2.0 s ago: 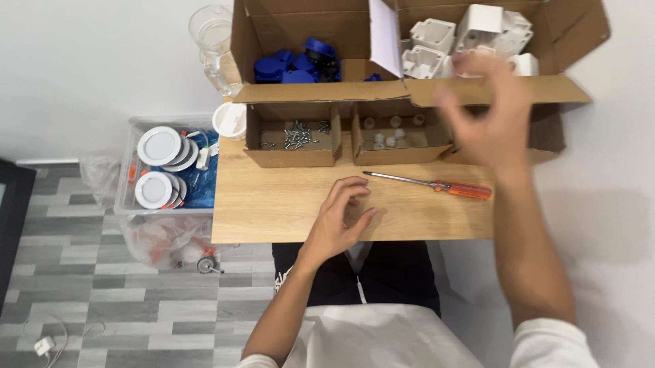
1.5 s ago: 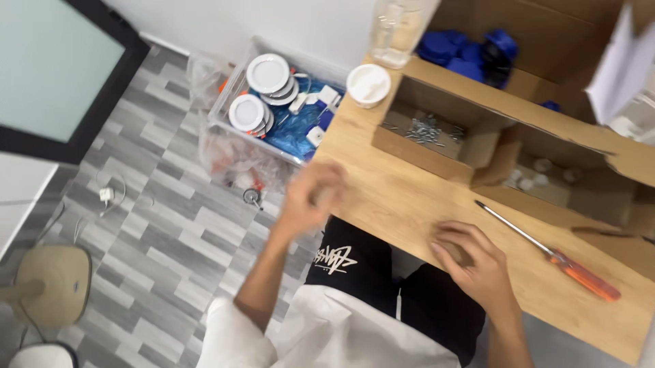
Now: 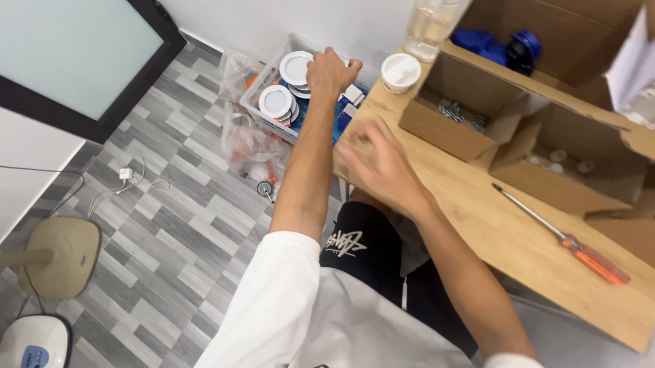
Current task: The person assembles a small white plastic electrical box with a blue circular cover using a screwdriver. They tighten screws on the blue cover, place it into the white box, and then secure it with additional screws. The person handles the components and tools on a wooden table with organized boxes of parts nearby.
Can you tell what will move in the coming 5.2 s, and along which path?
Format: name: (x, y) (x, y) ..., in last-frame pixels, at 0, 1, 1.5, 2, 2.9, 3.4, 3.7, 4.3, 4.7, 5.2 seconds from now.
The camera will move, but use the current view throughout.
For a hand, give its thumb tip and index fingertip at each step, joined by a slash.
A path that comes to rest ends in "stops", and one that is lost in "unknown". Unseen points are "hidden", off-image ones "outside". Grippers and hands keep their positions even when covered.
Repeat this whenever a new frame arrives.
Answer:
white plastic box with blue cover: hidden hidden hidden hidden (474, 205) (491, 211) (487, 215) (485, 216) stops
small white threaded plastic cap: hidden hidden hidden hidden (473, 210) (496, 215) (495, 215) (492, 218) stops
left hand: (352, 59)/(331, 60) (359, 40)/(332, 34) (355, 37)/(326, 35) (362, 37)/(334, 34) (485, 223)/(485, 187) (507, 225)/(521, 200) (502, 218)/(522, 213) (502, 233)/(515, 211) (499, 232)/(496, 213) (498, 234)/(503, 214)
right hand: (343, 146)/(352, 146) (328, 122)/(338, 121) (329, 131)/(338, 139) (325, 157)/(360, 171) (458, 241)/(493, 199) (469, 229)/(500, 199) (466, 230)/(504, 197) (466, 235)/(499, 203) stops

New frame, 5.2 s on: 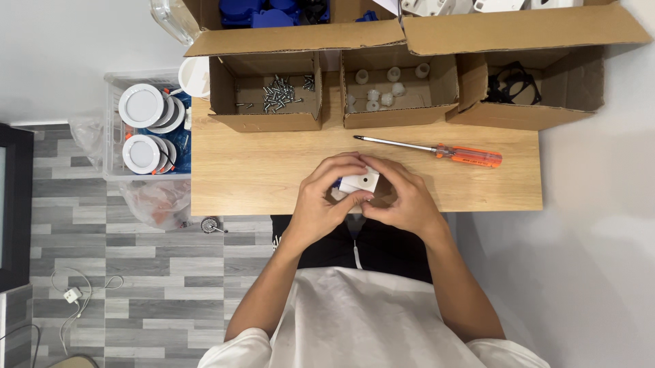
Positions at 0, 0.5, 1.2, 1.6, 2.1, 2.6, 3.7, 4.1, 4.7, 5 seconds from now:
white plastic box with blue cover: (356, 182) (359, 185) (362, 185) (357, 181) (357, 179) (358, 181) (356, 178) (354, 179) (348, 189) (340, 177)
small white threaded plastic cap: (364, 180) (365, 182) (356, 167) (349, 157) (346, 149) (346, 148) (371, 87) (364, 88) (354, 90) (354, 90)
left hand: (372, 193)/(366, 173) (366, 187)/(374, 174) (368, 186)/(373, 176) (347, 159)/(362, 147) (353, 163)/(351, 136) (362, 165)/(348, 141) (371, 99)/(373, 89) (380, 106)/(352, 123) (342, 208)/(371, 187) (330, 205)/(351, 161)
right hand: (360, 200)/(363, 156) (358, 200)/(365, 158) (355, 200)/(363, 158) (355, 202)/(363, 158) (358, 201)/(364, 157) (359, 201)/(364, 158) (357, 202)/(363, 156) (358, 204)/(363, 157) (442, 174)/(464, 145) (456, 168)/(466, 151)

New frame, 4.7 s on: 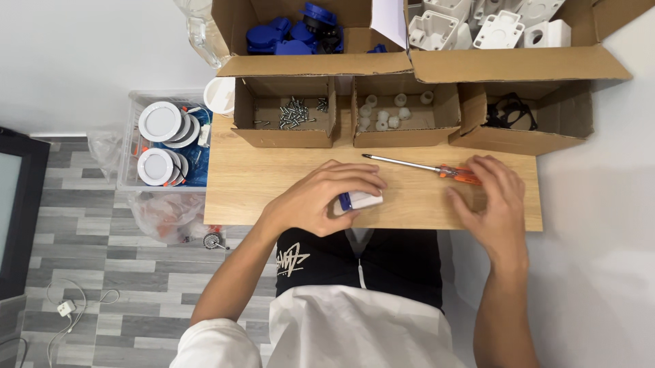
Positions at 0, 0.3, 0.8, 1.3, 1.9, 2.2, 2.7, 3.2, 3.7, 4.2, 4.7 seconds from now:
white plastic box with blue cover: (358, 199) (351, 188) (353, 181) stops
orange-handled screwdriver: (440, 171) (442, 172) (461, 199) (454, 203) stops
left hand: (352, 216)/(380, 198) (341, 215)/(361, 174) (371, 196)/(349, 165) stops
right hand: (447, 191)/(467, 164) (459, 186)/(469, 170) (502, 211)/(503, 206) (495, 208)/(498, 204) (484, 205)/(478, 204) (475, 214)/(484, 204) (478, 208)/(481, 198) (485, 191)/(478, 203) (471, 211)/(478, 188) (476, 214)/(488, 199) (484, 201)/(485, 198)

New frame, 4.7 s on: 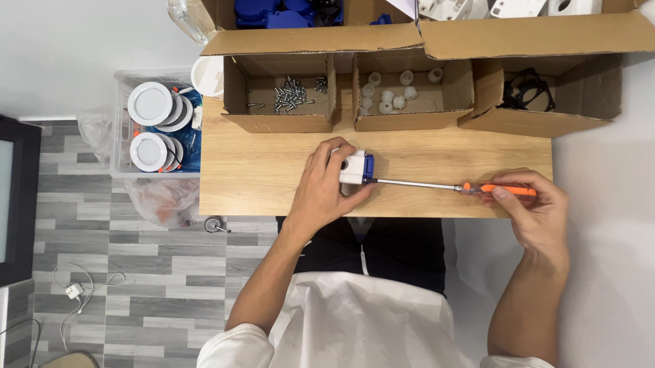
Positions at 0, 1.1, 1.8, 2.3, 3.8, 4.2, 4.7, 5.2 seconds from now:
orange-handled screwdriver: (460, 188) (460, 190) (460, 191) (461, 187) (488, 197) (487, 197) (502, 194) (481, 202)
small metal screw: hidden (370, 180) (369, 180) (370, 180) (318, 101) hidden hidden hidden
left hand: (374, 185)/(354, 149) (373, 186)/(354, 149) (371, 186)/(354, 149) (373, 186)/(353, 149) (320, 108)/(308, 106) (302, 82)/(302, 73) (363, 182)/(373, 166) (365, 168)/(369, 160)
right hand: (495, 188)/(496, 185) (494, 205)/(509, 191) (489, 208)/(505, 192) (493, 203)/(508, 189) (521, 218)/(539, 212) (528, 214)/(540, 209) (564, 211)/(555, 196) (534, 213)/(538, 203)

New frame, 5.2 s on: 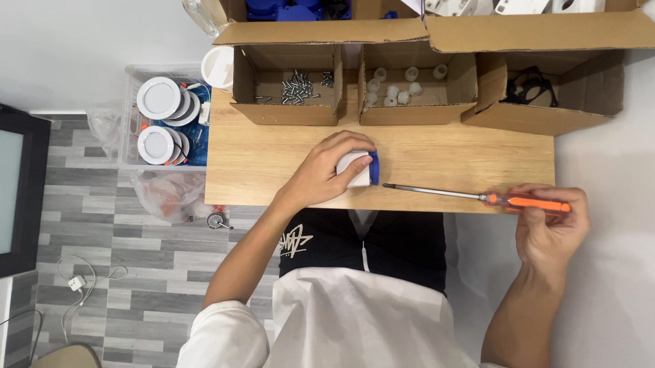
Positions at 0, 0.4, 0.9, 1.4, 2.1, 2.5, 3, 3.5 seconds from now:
orange-handled screwdriver: (483, 197) (473, 191) (465, 190) stops
left hand: (369, 159)/(374, 152) (382, 188)/(375, 160) (379, 186)/(378, 167) (378, 191)/(376, 169) (374, 188)/(372, 172) (370, 185)/(373, 171) stops
right hand: (535, 208)/(539, 198) (518, 196)/(526, 192) (508, 188)/(507, 187) (498, 204)/(507, 190) (496, 202)/(500, 193) (504, 182)/(491, 196) (486, 206)/(499, 182) (499, 196)/(505, 187)

